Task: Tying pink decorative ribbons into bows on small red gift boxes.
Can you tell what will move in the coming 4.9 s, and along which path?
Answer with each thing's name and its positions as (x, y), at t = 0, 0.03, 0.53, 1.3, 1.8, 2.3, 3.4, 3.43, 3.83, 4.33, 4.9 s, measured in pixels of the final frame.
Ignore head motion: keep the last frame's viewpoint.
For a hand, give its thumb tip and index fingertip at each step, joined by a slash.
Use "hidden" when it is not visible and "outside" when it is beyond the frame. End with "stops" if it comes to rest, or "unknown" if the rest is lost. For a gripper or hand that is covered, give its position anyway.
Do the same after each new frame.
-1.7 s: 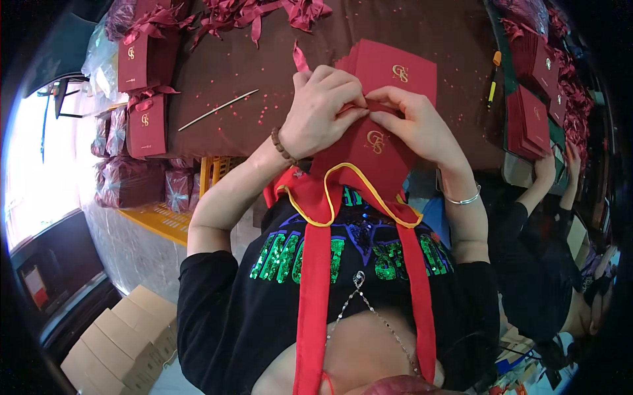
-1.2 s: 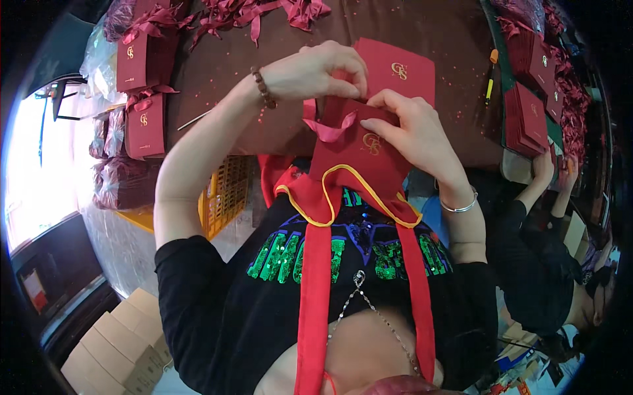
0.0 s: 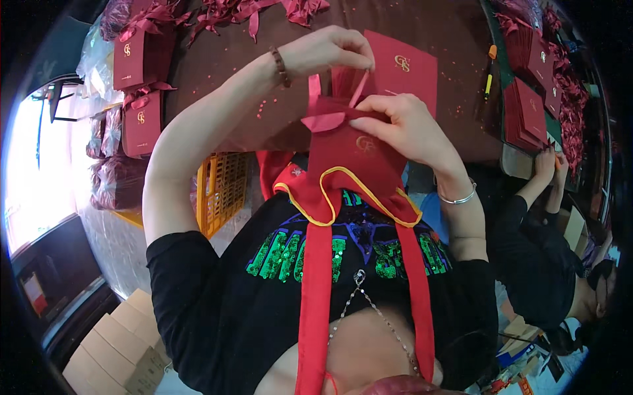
red paper gift bag with gold logo: (358, 144) (359, 144) (363, 143) (364, 139) (370, 145) (376, 147) (371, 146) (371, 146) (373, 144) (377, 144) (370, 147)
pink satin ribbon: (324, 120) (324, 119) (356, 99) (333, 97) (328, 85) (330, 82) (326, 79) (326, 77) (332, 75) (344, 73) (322, 79)
left hand: (365, 70)/(360, 72) (362, 63)/(358, 64) (345, 99)/(342, 91) (301, 45)/(300, 44) (371, 120)/(377, 112) (379, 121)/(382, 116) (371, 122)/(378, 118) (372, 122)/(378, 118) (377, 121)/(382, 118) (388, 122)/(392, 120) (391, 125)/(393, 118)
right hand: (361, 124)/(360, 115) (362, 122)/(361, 113) (384, 125)/(393, 106) (403, 129)/(406, 116) (392, 128)/(394, 116) (392, 133)/(397, 119) (389, 134)/(394, 121) (388, 134)/(394, 121) (389, 137)/(396, 122) (393, 137)/(407, 123) (398, 135)/(402, 121)

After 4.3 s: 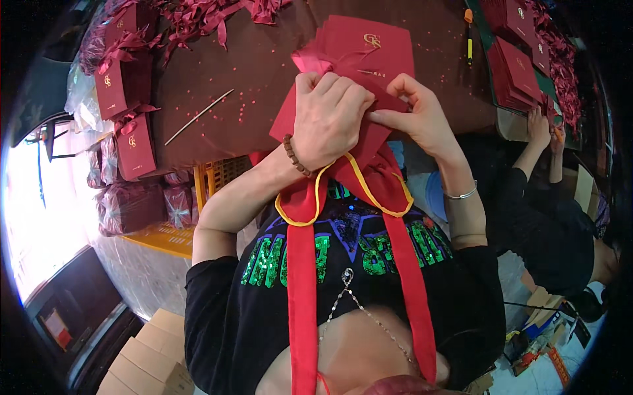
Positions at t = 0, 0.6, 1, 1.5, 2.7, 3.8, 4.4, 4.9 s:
red paper gift bag with gold logo: (358, 126) (351, 130) (334, 136) (335, 134) (324, 136) (325, 135) (320, 136) (313, 142)
pink satin ribbon: (311, 61) (289, 71) (349, 112) (341, 115) (306, 108) (307, 95) (301, 92) (320, 66)
left hand: (366, 102)/(368, 98) (368, 104)/(368, 97) (349, 84)/(344, 88) (356, 97)/(345, 104) (355, 70)/(344, 79) (276, 92)/(278, 92) (277, 83)/(279, 73) (327, 19)/(323, 30)
right hand: (374, 117)/(386, 99) (378, 114)/(381, 99) (371, 119)/(364, 101) (365, 118)/(363, 97) (352, 120)/(355, 102) (355, 121)/(358, 101) (349, 119)/(352, 98) (343, 127)/(343, 101)

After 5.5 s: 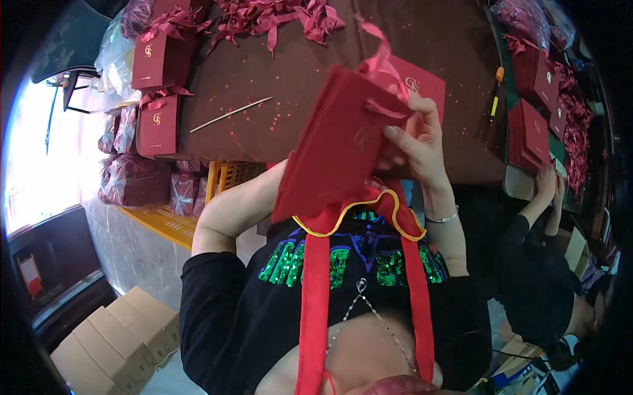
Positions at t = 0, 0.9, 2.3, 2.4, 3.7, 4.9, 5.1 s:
red paper gift bag with gold logo: (341, 146) (374, 156) (385, 153) (385, 154) (380, 165) stops
pink satin ribbon: (381, 67) (385, 93) (391, 81) (392, 81) (378, 80) (373, 85) (372, 86)
pink satin ribbon: hidden hidden (277, 48) (280, 48) (306, 62) (304, 62) (299, 61)
left hand: (369, 125)/(385, 120) (359, 133)/(360, 112) (282, 80)/(283, 73) (288, 82)/(289, 76) (360, 127)/(358, 126) (359, 132)/(358, 133) (354, 131)/(353, 131)
right hand: (388, 130)/(404, 102) (388, 124)/(387, 109) (394, 126)/(383, 118) (394, 126)/(384, 119) (382, 135)/(374, 118) stops

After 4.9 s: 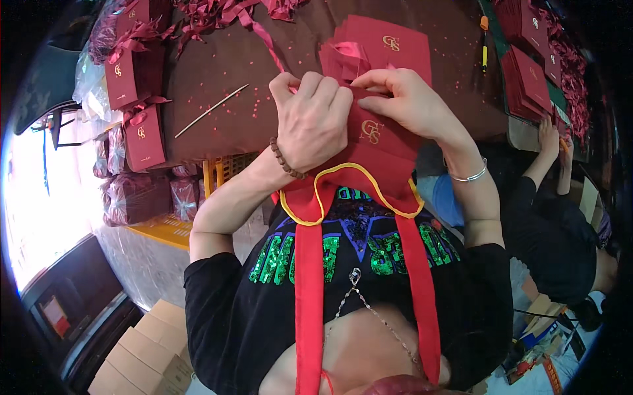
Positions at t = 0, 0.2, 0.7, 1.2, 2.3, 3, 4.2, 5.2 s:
red paper gift bag with gold logo: (369, 136) (367, 136) (369, 138) (366, 132) (363, 142) (356, 146) (357, 142) (356, 136)
pink satin ribbon: (347, 50) (346, 51) (353, 52) (358, 51) (349, 56) (356, 69) (356, 64) (363, 69)
pink satin ribbon: (267, 41) (262, 41) (267, 48) (265, 47) (340, 110) (311, 125) (328, 106) (310, 104)
left hand: (342, 102)/(340, 103) (336, 101)/(334, 101) (344, 94)/(339, 95) (329, 80)/(324, 79) (345, 87)/(343, 85) (337, 97)/(338, 97) (328, 85)/(327, 87) (285, 65)/(279, 64)
right hand: (362, 104)/(353, 87) (363, 104)/(353, 87) (366, 102)/(354, 88) (370, 100)/(358, 84) (362, 109)/(358, 89) (352, 119)/(352, 98) (404, 124)/(409, 104) (396, 123)/(395, 108)

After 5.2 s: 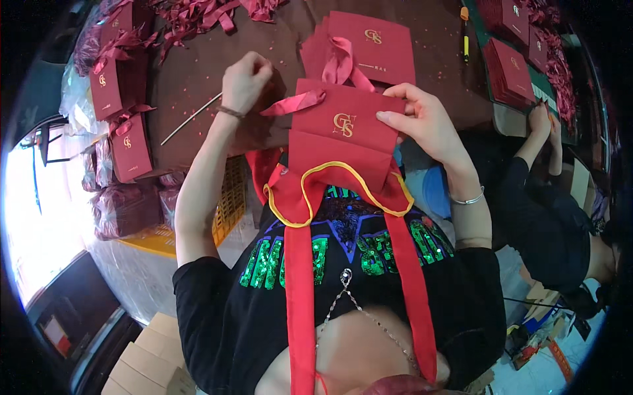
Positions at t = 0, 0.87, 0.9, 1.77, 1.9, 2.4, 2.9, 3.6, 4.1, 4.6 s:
red paper gift bag with gold logo: (342, 130) (364, 133) (364, 133) (367, 133) (370, 137) (366, 140) (334, 141) (326, 141) (322, 135) (320, 122)
pink satin ribbon: (346, 63) (351, 60) (351, 60) (349, 60) (351, 59) (349, 55) (313, 43) (301, 51) (299, 47) (298, 44)
pink satin ribbon: (295, 103) (285, 113) (286, 113) (282, 108) (285, 107) (284, 107) (329, 141) (309, 145) (319, 118) (314, 129)
left hand: (268, 65)/(262, 65) (361, 103)/(361, 97) (360, 104)/(361, 96) (358, 107)/(362, 102) (360, 108)/(361, 106) (366, 111)/(362, 108) (350, 94)/(343, 90) (343, 105)/(334, 108) (341, 50)/(337, 59) (303, 68)/(292, 76)
right hand: (382, 115)/(380, 100) (381, 114)/(379, 98) (382, 113)/(379, 98) (381, 116)/(379, 99) (381, 119)/(381, 101) (383, 121)/(381, 104) (369, 125)/(367, 111) (354, 124)/(354, 109) (357, 116)/(357, 100) (361, 111)/(360, 98)

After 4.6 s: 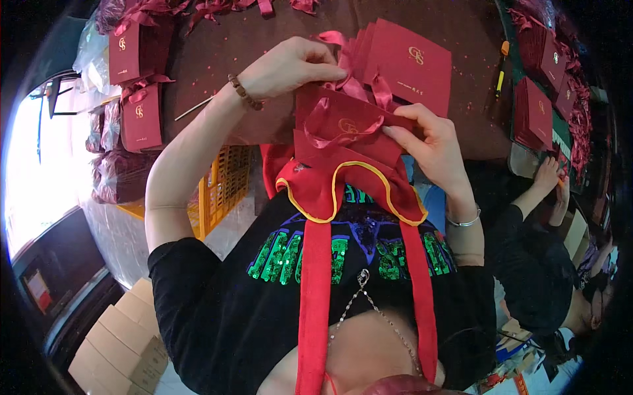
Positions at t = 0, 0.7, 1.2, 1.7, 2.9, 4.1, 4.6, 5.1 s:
red paper gift bag with gold logo: (346, 132) (346, 130) (345, 126) (347, 100) (137, 119) stops
pink satin ribbon: (338, 47) (306, 33) (308, 29) (361, 38) (134, 86) (149, 79) stops
pink satin ribbon: (338, 138) (340, 130) (336, 122) (369, 56) (116, 100) (129, 80) stops
pink satin ribbon: hidden hidden hidden hidden hidden (255, 56) (249, 85) (249, 85)
left hand: (338, 73)/(324, 78) (357, 71)/(354, 53) (384, 68)/(362, 67) (295, 4)/outside (145, 122)/(138, 99) (252, 97)/(246, 96) (263, 11)/(252, 11) (263, 23)/(261, 23)
right hand: (390, 130)/(390, 116) (383, 125)/(384, 112) (372, 125)/(380, 92) (383, 105)/(400, 67) (384, 65)/(381, 52) (388, 74)/(409, 32) (397, 66)/(408, 34) (393, 61)/(397, 45)

